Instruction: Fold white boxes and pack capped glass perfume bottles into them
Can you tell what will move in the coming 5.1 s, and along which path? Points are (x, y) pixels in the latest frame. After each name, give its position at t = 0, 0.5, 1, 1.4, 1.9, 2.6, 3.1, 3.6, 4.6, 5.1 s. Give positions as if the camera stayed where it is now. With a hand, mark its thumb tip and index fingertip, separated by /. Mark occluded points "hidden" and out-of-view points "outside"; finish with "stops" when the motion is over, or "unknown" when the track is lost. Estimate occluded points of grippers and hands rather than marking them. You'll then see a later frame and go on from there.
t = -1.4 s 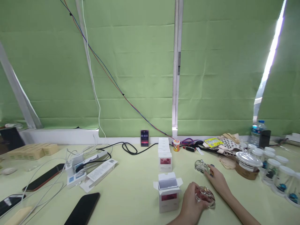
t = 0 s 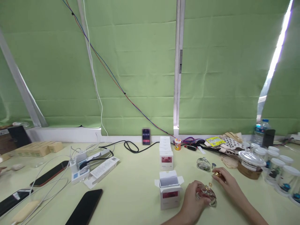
pink glass perfume bottle: (207, 195) (207, 195) (205, 194) (205, 196) (205, 198) (206, 198) (206, 199) (206, 199) (207, 202) (205, 199)
left hand: (210, 201)/(206, 190) (208, 201)/(207, 191) (207, 196)/(204, 189) (208, 191)/(204, 189) (208, 194)/(206, 190) (208, 196)/(206, 191) (208, 196)/(206, 191) (208, 197)/(206, 192) (210, 202)/(209, 194) (209, 196)/(205, 191)
right hand: (214, 177)/(212, 175) (213, 179)/(211, 180) (211, 177)/(210, 178) (208, 179)/(205, 177) (209, 181)/(204, 180) (209, 180)/(205, 179) (209, 181)/(206, 183) (209, 183)/(207, 185) (208, 185)/(218, 194) (210, 180)/(205, 181)

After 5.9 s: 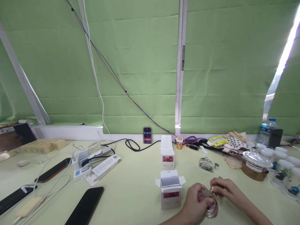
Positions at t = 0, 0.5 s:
right hand: (210, 186)/(214, 193) (210, 186)/(218, 198)

